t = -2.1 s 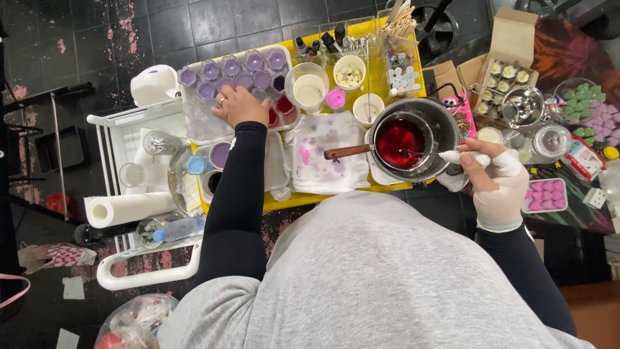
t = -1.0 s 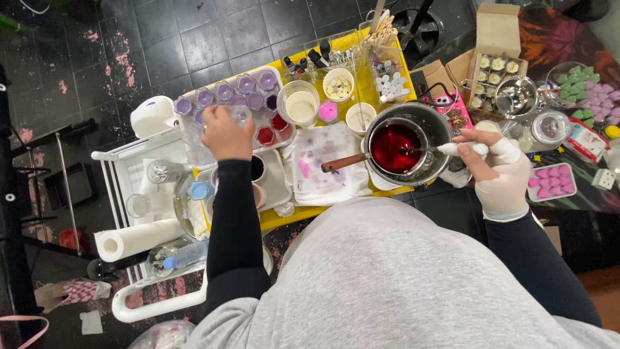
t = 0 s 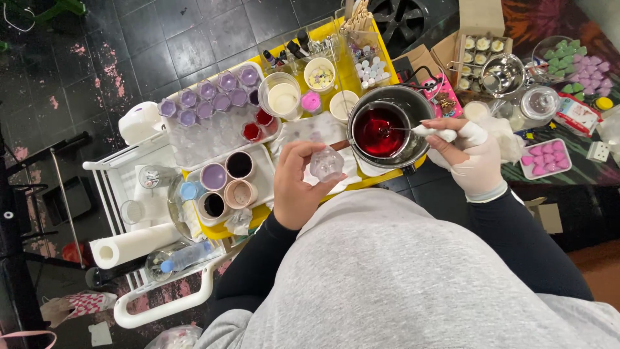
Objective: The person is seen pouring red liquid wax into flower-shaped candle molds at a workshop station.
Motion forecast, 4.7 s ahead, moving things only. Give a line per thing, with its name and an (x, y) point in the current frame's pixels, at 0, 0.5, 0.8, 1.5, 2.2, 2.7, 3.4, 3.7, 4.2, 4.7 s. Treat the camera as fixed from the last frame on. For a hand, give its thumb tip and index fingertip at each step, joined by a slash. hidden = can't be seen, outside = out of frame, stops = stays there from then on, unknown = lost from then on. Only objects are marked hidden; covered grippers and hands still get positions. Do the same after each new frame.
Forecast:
clear flower-shaped candle mold: (326, 165) (334, 171) (335, 174) (342, 148) (382, 141) (363, 150) (359, 138) (377, 134) (369, 139) (350, 147)
long metal spoon with white handle: (417, 130) (416, 126) (415, 121) (425, 122) (425, 142) (441, 119) (439, 113) (443, 118) (452, 126) (420, 126)
left hand: (343, 177)/(324, 144) (349, 184)/(329, 151) (351, 192)/(330, 153) (353, 165)/(335, 133) (387, 154)/(378, 128) (373, 160)/(355, 138) (365, 152)/(354, 126) (381, 146)/(372, 118) (375, 154)/(361, 129) (356, 158)/(339, 135)
right hand: (429, 141)/(430, 124) (434, 131)/(435, 119) (436, 121)/(438, 109) (457, 109)/(458, 103) (455, 138)/(457, 126) (465, 117)/(472, 105) (475, 98)/(476, 91) (481, 101)/(485, 91) (485, 131)/(493, 125) (446, 113)/(449, 105)

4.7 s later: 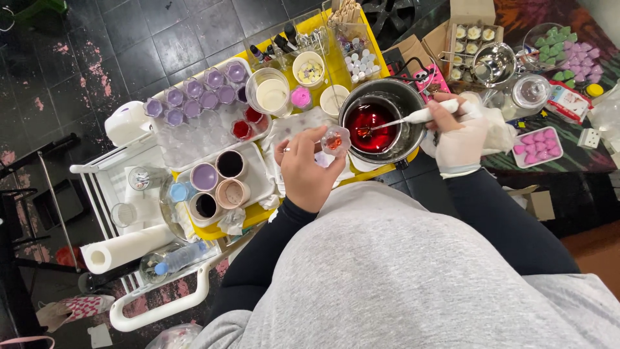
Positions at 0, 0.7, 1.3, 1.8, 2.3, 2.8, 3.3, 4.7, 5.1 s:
clear flower-shaped candle mold: (335, 142) (367, 135) (363, 139) (363, 139) (365, 141) (364, 142) (360, 141) (361, 140) (366, 143)
long metal spoon with white handle: (408, 119) (412, 128) (397, 159) (392, 149) (392, 156) (392, 154) (416, 139) (429, 114) (406, 133)
left hand: (342, 153)/(324, 129) (372, 148)/(360, 122) (368, 152)/(354, 126) (369, 153)/(354, 128) (369, 154)/(356, 130) (369, 154)/(356, 131) (365, 156)/(351, 131) (367, 153)/(353, 122) (372, 154)/(359, 126)
right hand: (433, 105)/(436, 97) (442, 123)/(446, 112) (404, 174)/(407, 166) (401, 171)/(403, 162) (405, 178)/(400, 168) (417, 176)/(403, 172) (439, 165)/(449, 158) (473, 94)/(475, 82) (431, 128)/(436, 121)

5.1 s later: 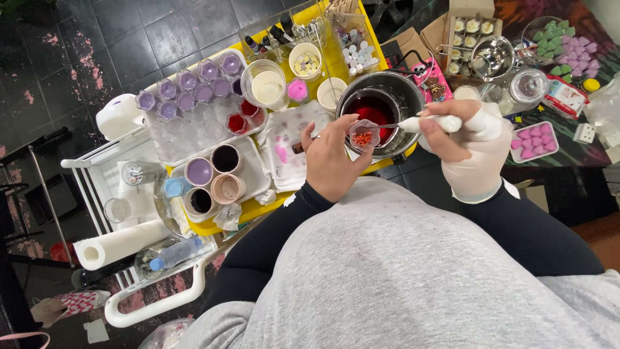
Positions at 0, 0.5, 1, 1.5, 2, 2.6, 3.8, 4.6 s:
clear flower-shaped candle mold: (362, 136) (359, 137) (361, 138) (356, 136) (350, 131) (338, 133) (346, 133) (329, 139)
long metal spoon with white handle: (403, 125) (400, 126) (392, 131) (409, 124) (405, 107) (409, 109) (426, 99) (404, 98)
left hand: (369, 147)/(355, 118) (366, 150)/(351, 119) (366, 150)/(354, 122) (363, 147)/(349, 119) (359, 144)/(342, 116) (350, 145)/(325, 120) (356, 144)/(333, 119) (340, 148)/(311, 125)
right hand: (428, 120)/(433, 113) (413, 115)/(418, 108) (404, 119)/(409, 110) (428, 131)/(436, 122) (424, 101)/(427, 92) (436, 89)/(436, 82) (461, 85)/(461, 79) (434, 73)/(434, 63)

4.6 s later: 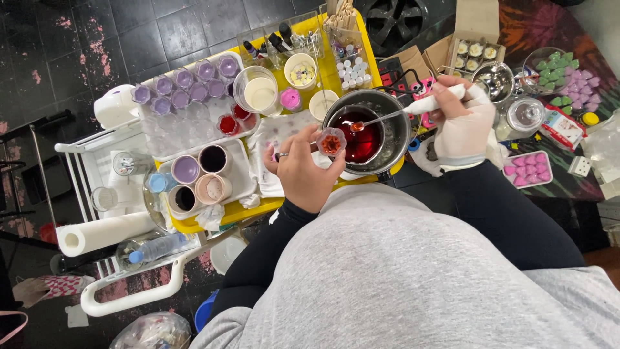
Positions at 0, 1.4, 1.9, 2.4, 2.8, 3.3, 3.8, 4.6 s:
clear flower-shaped candle mold: (331, 142) (331, 141) (349, 135) (353, 130) (341, 135) (335, 140) (348, 134) (346, 143)
long metal spoon with white handle: (408, 110) (401, 114) (418, 106) (428, 107) (390, 114) (408, 102) (392, 124) (394, 116)
left hand: (341, 152)/(315, 127) (342, 152)/(315, 127) (356, 146)/(335, 115) (363, 142)/(338, 111) (352, 146)/(326, 119) (345, 150)/(320, 124) (359, 146)/(335, 116) (355, 153)/(331, 123)
right hand: (439, 88)/(441, 79) (428, 94)/(429, 88) (459, 82)/(461, 74) (463, 99)/(467, 94) (408, 98)/(409, 88) (441, 80)/(442, 71) (418, 118)/(420, 105) (416, 97)/(418, 89)

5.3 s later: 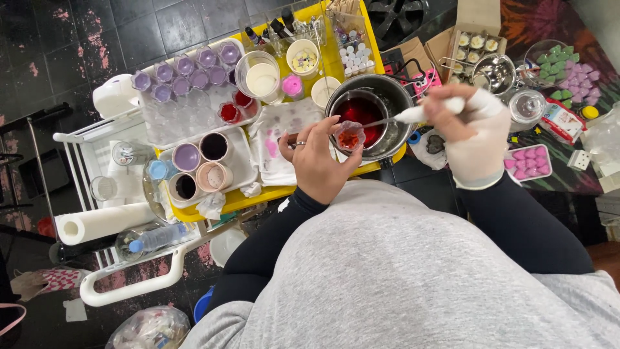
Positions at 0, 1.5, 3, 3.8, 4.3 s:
long metal spoon with white handle: (400, 117) (404, 116) (416, 105) (396, 114) (399, 106)
right hand: (434, 103)/(435, 92) (441, 99)/(441, 87) (459, 83)/(462, 73) (414, 101)/(417, 91) (426, 85)/(429, 79)

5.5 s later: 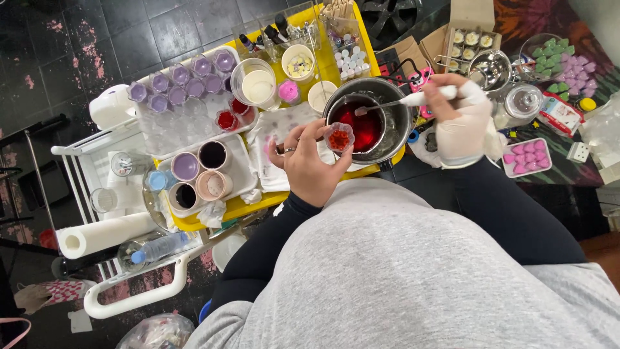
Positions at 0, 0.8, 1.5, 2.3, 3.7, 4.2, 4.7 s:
clear flower-shaped candle mold: (339, 138) (336, 136) (339, 137) (335, 140) (337, 137) (351, 134) (354, 134)
long metal spoon with white handle: (405, 101) (405, 99) (416, 99) (400, 101) (395, 107) (418, 102) (416, 119)
left hand: (347, 149)/(322, 122) (346, 147)/(322, 123) (349, 148)/(323, 123) (345, 148)/(320, 127) (348, 146)/(323, 123) (359, 144)/(337, 118) (363, 145)/(342, 112)
right hand: (431, 88)/(435, 79) (444, 75)/(445, 66) (450, 89)/(454, 83) (432, 81)/(435, 72) (419, 85)/(420, 80) (455, 80)/(459, 70) (446, 119)/(452, 116)

